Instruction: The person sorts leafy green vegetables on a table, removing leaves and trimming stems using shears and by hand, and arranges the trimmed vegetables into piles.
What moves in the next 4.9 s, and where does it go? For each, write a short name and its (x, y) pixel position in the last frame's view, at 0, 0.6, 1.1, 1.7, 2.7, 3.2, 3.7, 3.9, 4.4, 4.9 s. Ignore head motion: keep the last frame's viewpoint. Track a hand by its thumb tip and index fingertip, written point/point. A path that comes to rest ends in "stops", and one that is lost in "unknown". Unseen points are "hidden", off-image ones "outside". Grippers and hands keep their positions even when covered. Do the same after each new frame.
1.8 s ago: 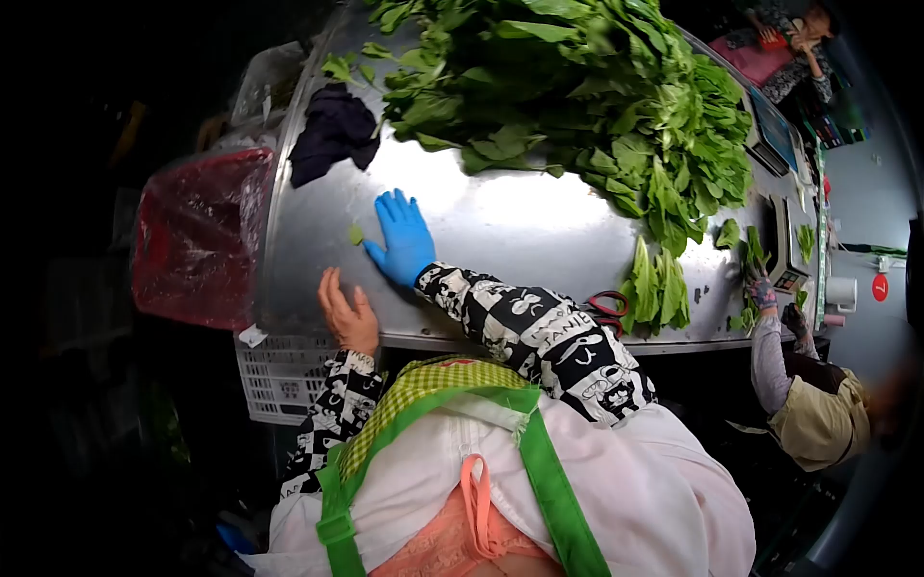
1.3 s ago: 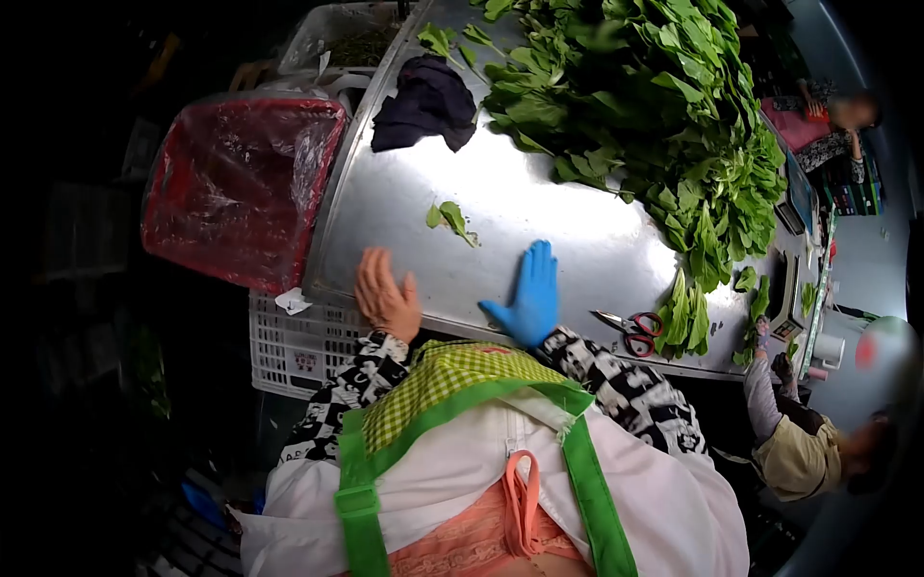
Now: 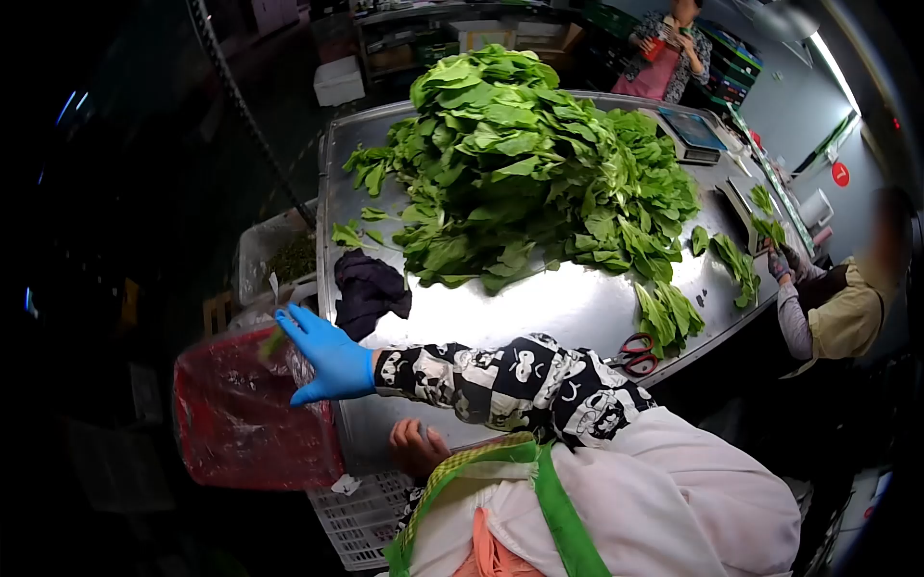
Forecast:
bunch of leafy greens: hidden hidden hidden hidden (574, 135) (584, 222) (527, 311) stops
left hand: (430, 429)/(418, 422) (425, 425)/(416, 419) (393, 328)/(385, 329) (435, 214)/(425, 210) (420, 366)/(407, 358) (443, 366)/(429, 355) (455, 378)/(443, 366) (458, 377)/(454, 376) (503, 369)/(496, 368) (556, 373)/(556, 346)
right hand: (298, 400)/(281, 311) (574, 279)/(590, 206) (558, 315)/(553, 267) (609, 264)/(641, 190) (591, 136)/(577, 109) (618, 227)/(602, 208) (552, 356)/(545, 309) (605, 327)/(606, 311) (577, 346)/(580, 345) (568, 364)/(563, 357)

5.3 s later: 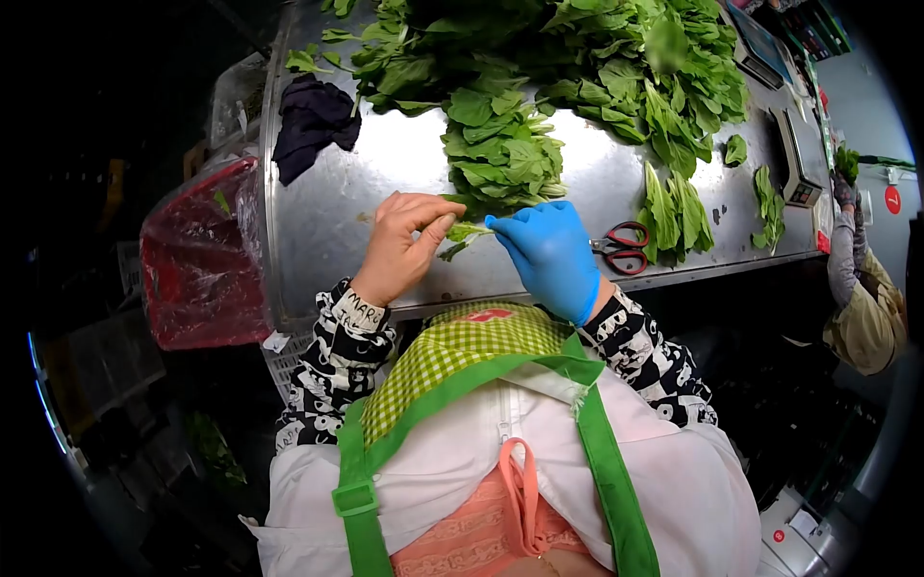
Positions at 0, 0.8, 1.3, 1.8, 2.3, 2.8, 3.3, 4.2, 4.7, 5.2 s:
red-handled shears: (611, 247) (611, 247) (611, 247) (611, 247) (611, 247) (611, 247) (611, 247) (611, 247) (602, 248) (557, 245)
small green sprig: (465, 234) (444, 252) (415, 240) (425, 264) (409, 252) (237, 207) hidden hidden hidden hidden
leafy bok choy plant: hidden hidden hidden hidden hidden (494, 206) (480, 204) (440, 232) (443, 212) (393, 251)
left hand: (451, 219)/(458, 211) (453, 259)/(446, 260) (412, 218)/(421, 219) (427, 238)/(442, 234) (430, 246)/(434, 249) (218, 234)/(209, 234) (391, 241)/(387, 240) (503, 235)/(536, 217) (519, 220)/(527, 206) (383, 190)/(392, 183)
right hand: (506, 237)/(495, 225) (467, 251)/(470, 252) (473, 245)/(471, 190) (443, 254)/(437, 221) (451, 255)/(455, 254) (545, 218)/(552, 203) (530, 222)/(534, 225) (565, 204)/(559, 188) (620, 257)/(618, 235) (564, 266)/(567, 216)

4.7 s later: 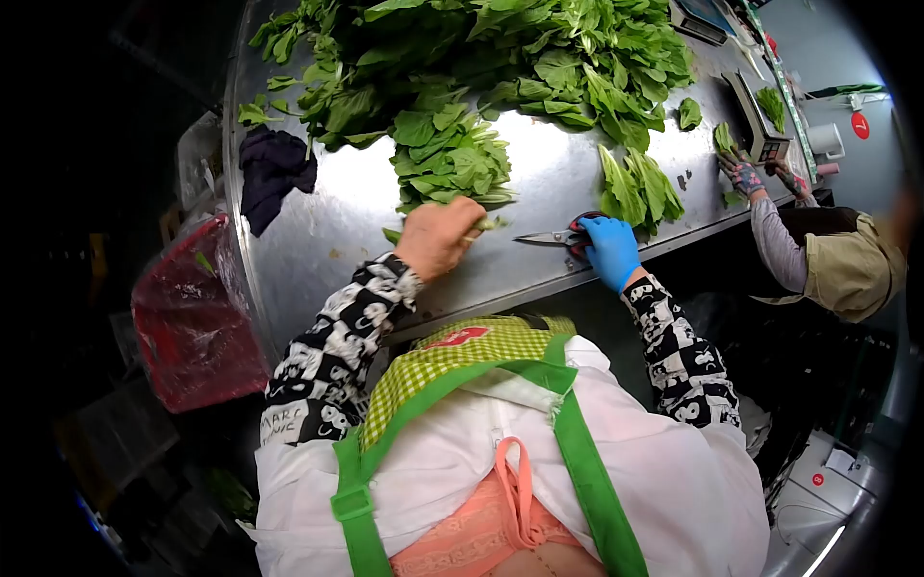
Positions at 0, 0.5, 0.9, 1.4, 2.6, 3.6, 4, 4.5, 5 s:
red-handled shears: (569, 238) (516, 244) (411, 270) (395, 273) hidden (362, 252) stops
leafy bok choy plant: (404, 235) (364, 281) (348, 305) (343, 313) (351, 271) (347, 323) (350, 319) (314, 346) (317, 332)
broad green leaf: hidden hidden hidden hidden hidden hidden (371, 309) (419, 281) (338, 243)
left hand: (476, 227)/(481, 213) (341, 225)/(349, 217) (335, 252)/(335, 244) (340, 264)/(336, 253) (281, 235)/(302, 218) (332, 275)/(345, 261) (328, 276)/(332, 267) (306, 307)/(310, 301) (278, 272)/(295, 270)
right hand: (588, 243)/(581, 222) (528, 263)/(522, 214) (419, 293)/(413, 265) (400, 294)/(398, 274) (413, 226)/(406, 219) (379, 226)/(372, 220) (331, 288)/(336, 275) (376, 275)/(386, 272) (501, 188)/(501, 177)

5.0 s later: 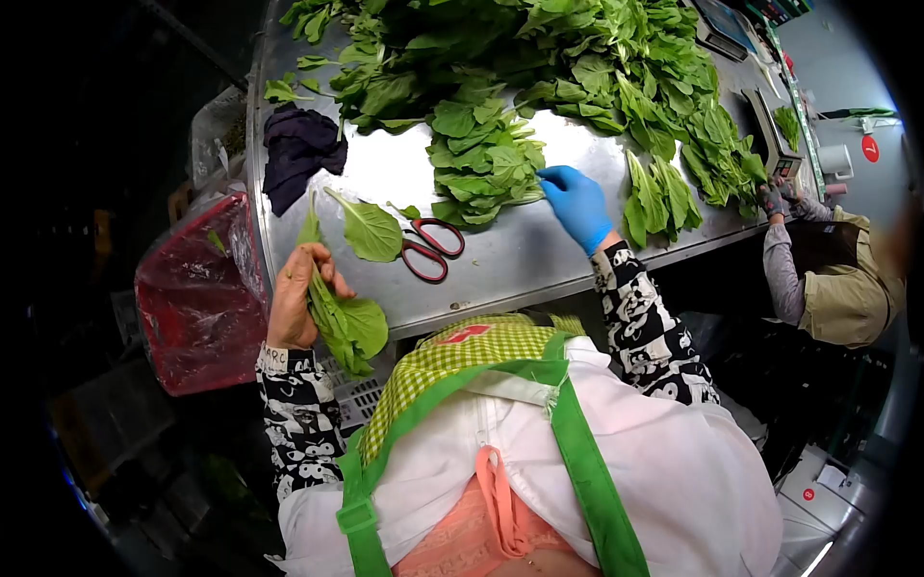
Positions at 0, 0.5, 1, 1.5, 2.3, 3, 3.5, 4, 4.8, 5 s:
leafy bok choy plant: (344, 317) (397, 303) (456, 271) (441, 298) (401, 295) (367, 292) (349, 301) (400, 274) (379, 319) (368, 316)
slender bok choy plant: (491, 206) (500, 213) (435, 216) (421, 214) (359, 277) (383, 280) (354, 295) hidden hidden hidden
leafy bok choy plant: hidden hidden hidden hidden hidden (479, 212) (479, 212) (478, 227) (430, 290) (420, 280)
left hand: (311, 251)/(328, 251) (424, 250)/(420, 253) (478, 260)/(471, 249) (444, 273)/(447, 263) (419, 271)/(420, 263) (382, 278)/(378, 269) (347, 245)/(349, 238) (432, 265)/(422, 261) (399, 256)/(400, 234) (352, 242)/(357, 216)
right hand: (540, 185)/(539, 174) (553, 224)/(562, 233) (507, 243)/(499, 257) (477, 248)/(472, 261) (447, 259)/(442, 267) (408, 286)/(403, 276) (536, 209)/(538, 198) (528, 229)/(532, 220) (418, 226)/(420, 232) (439, 230)/(441, 225)

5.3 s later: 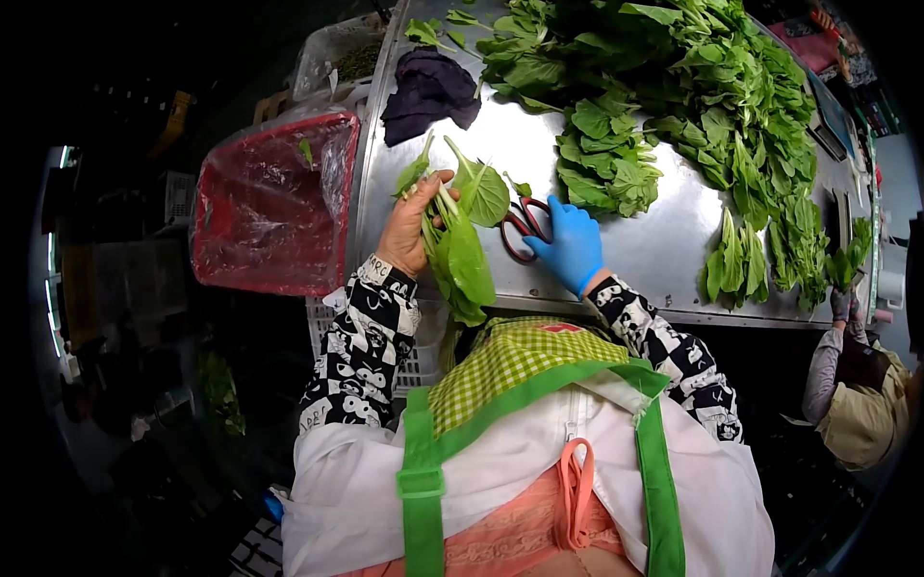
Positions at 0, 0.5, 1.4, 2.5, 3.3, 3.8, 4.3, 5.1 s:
red-handled shears: (520, 219) (532, 215) (501, 240) (490, 190) (502, 200) stops
leafy bok choy plant: (448, 267) (418, 270) (411, 271) (409, 260) (466, 251) (640, 241) (725, 262) (726, 264)
leafy bok choy plant: (466, 257) (442, 250) (428, 257) (430, 249) (459, 267) hidden hidden hidden
left hand: (429, 178)/(447, 174) (412, 184)/(425, 180) (439, 215)/(441, 208) (419, 191)/(426, 184) (452, 171)/(459, 173) (660, 198)/(659, 201) (610, 228)/(609, 225) (589, 253)/(587, 252)
right hand: (531, 236)/(552, 202) (538, 247)/(544, 207) (496, 286)/(501, 231) (494, 216)/(507, 195) (481, 243)/(502, 162) (621, 247)/(631, 214) (720, 254)/(740, 244) (630, 215)/(624, 209)

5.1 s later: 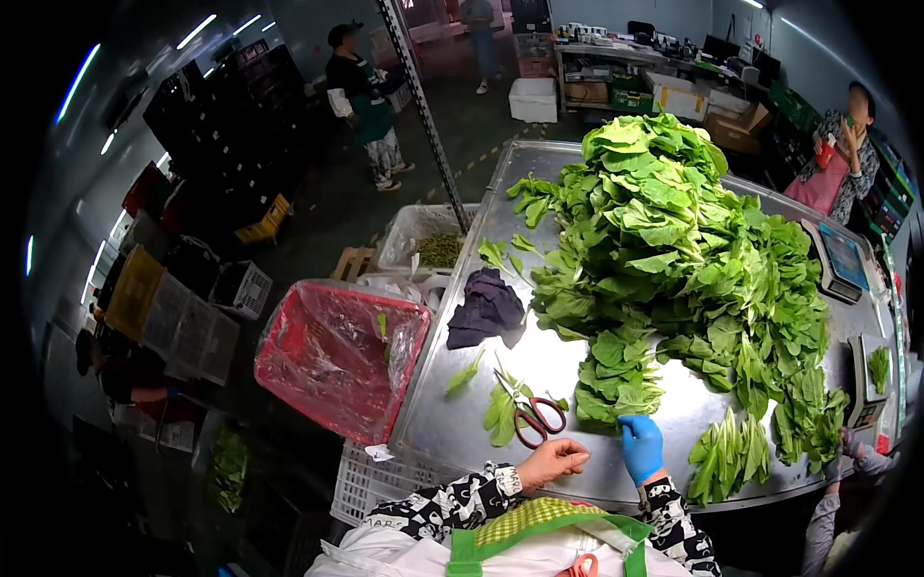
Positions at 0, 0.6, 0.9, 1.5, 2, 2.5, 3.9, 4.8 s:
red-handled shears: (527, 407) (527, 407) (527, 407) (527, 407) (527, 407) (527, 407) (519, 430) (520, 433)
small bok choy plant: hidden (605, 416) (594, 416) (579, 418) (519, 429) (486, 430) (454, 445) (455, 446)
left hand: (586, 456)/(586, 455) (567, 452)/(571, 452) (565, 451)/(568, 451) (569, 456)/(578, 438) (537, 427)/(539, 410) (482, 411)/(487, 397) (464, 410)/(478, 412) (473, 416)/(480, 418)
right hand: (626, 426)/(622, 421) (631, 437)/(647, 411) (618, 440)/(628, 425) (605, 445)/(612, 438) (553, 412)/(548, 409) (504, 394)/(511, 373) (515, 442)/(517, 415) (517, 446)/(517, 429)

